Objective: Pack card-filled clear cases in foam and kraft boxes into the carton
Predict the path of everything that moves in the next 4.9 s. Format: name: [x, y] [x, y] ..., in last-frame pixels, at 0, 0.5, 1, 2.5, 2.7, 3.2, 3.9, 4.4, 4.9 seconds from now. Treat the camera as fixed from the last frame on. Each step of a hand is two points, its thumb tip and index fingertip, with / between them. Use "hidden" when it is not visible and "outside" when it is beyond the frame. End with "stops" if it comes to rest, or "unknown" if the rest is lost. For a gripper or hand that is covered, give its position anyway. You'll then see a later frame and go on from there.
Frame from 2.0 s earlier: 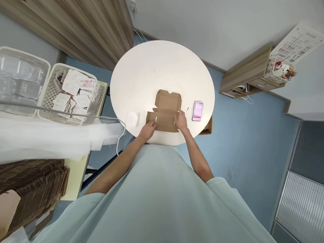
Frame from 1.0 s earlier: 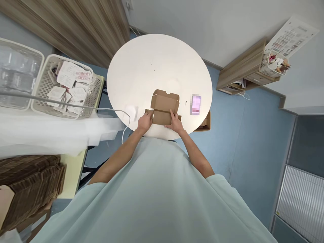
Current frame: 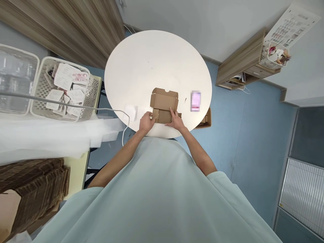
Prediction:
white foam-wrapped case: [131, 113] [131, 113] [131, 113] [131, 113] [131, 113] [131, 113] [133, 112] [143, 116] [162, 117]
left hand: [156, 118]/[153, 115] [153, 119]/[153, 117] [153, 119]/[153, 117] [152, 120]/[153, 119] [152, 120]/[153, 119] [155, 116]/[155, 116] [136, 112]/[127, 110] [142, 117]/[136, 115] [161, 117]/[154, 116]
right hand: [165, 125]/[169, 107] [165, 124]/[170, 108] [179, 120]/[178, 121] [171, 117]/[173, 118] [173, 119]/[173, 121] [175, 114]/[174, 116] [175, 115]/[175, 118] [162, 117]/[162, 119] [168, 117]/[170, 119]

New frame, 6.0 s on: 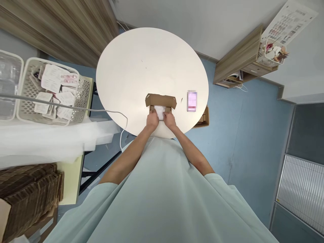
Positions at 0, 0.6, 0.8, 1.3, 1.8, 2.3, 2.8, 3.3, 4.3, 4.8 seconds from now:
kraft cardboard mailer box: [161, 107] [161, 107] [161, 108] [162, 112] [162, 114] [161, 115] [161, 116] [161, 116] [161, 122] [161, 122]
right hand: [165, 116]/[162, 114] [173, 105]/[176, 98] [170, 104]/[173, 97] [173, 111]/[172, 103] [172, 124]/[173, 115] [170, 126]/[168, 120] [171, 126]/[169, 122] [171, 123]/[170, 120] [172, 121]/[171, 118] [173, 121]/[170, 117]

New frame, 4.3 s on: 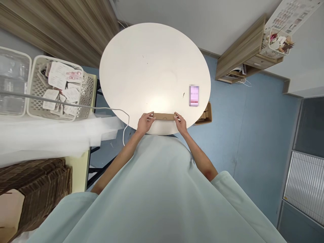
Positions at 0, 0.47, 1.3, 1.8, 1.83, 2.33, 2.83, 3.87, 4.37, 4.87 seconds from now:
kraft cardboard mailer box: [164, 117] [163, 117] [170, 127] [180, 138] [181, 138] [197, 143] [217, 130] [216, 106] [208, 105] [213, 103]
left hand: [155, 117]/[154, 113] [155, 117]/[153, 113] [164, 133]/[164, 131] [172, 144]/[171, 139] [174, 144]/[172, 139] [187, 145]/[186, 139] [206, 132]/[205, 129] unknown
right hand: [174, 115]/[173, 112] [175, 115]/[172, 112] [179, 131]/[179, 127] [191, 145]/[191, 140] [193, 146]/[192, 141] [208, 154]/[208, 150] [227, 136]/[226, 135] [214, 112]/[216, 111] [208, 109]/[208, 109] [215, 109]/[215, 108]

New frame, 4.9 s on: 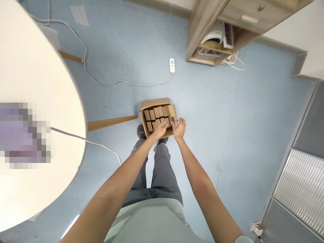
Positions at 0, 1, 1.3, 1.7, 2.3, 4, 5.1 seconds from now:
left hand: [168, 125]/[169, 122] [146, 238]/[151, 193] outside unknown
right hand: [173, 122]/[174, 121] [164, 211]/[168, 199] outside unknown

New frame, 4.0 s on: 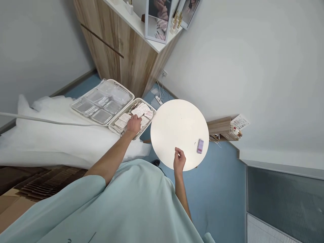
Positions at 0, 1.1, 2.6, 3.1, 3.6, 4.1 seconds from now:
press-on nail card: [138, 116] [194, 145] [189, 148] [190, 151] [188, 151] [187, 146]
left hand: [140, 124]/[142, 123] [190, 146]/[185, 142] [190, 148]/[184, 144] [191, 150]/[185, 147] [193, 152]/[188, 146] [192, 150]/[184, 143]
right hand: [177, 151]/[175, 149] [197, 148]/[193, 150] [193, 153]/[190, 155] [194, 153]/[191, 156] [189, 154]/[185, 155] [189, 152]/[186, 154]

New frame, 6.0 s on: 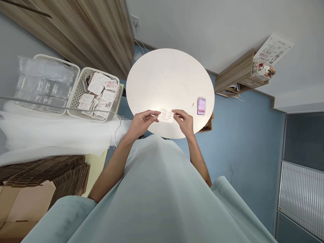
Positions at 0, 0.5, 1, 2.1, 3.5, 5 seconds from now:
press-on nail card: [166, 115] [166, 116] [158, 119] hidden [97, 118] hidden
clear plastic case: hidden hidden hidden hidden [52, 72] [163, 115]
left hand: [161, 117]/[161, 115] [164, 116]/[159, 116] [158, 117]/[154, 114] [108, 113]/[110, 109] [43, 107]/[47, 102] [167, 120]/[165, 109]
right hand: [173, 114]/[171, 112] [168, 121]/[169, 118] [159, 125]/[163, 105] [135, 115]/[133, 100] [46, 80]/[55, 66] [163, 125]/[165, 115]

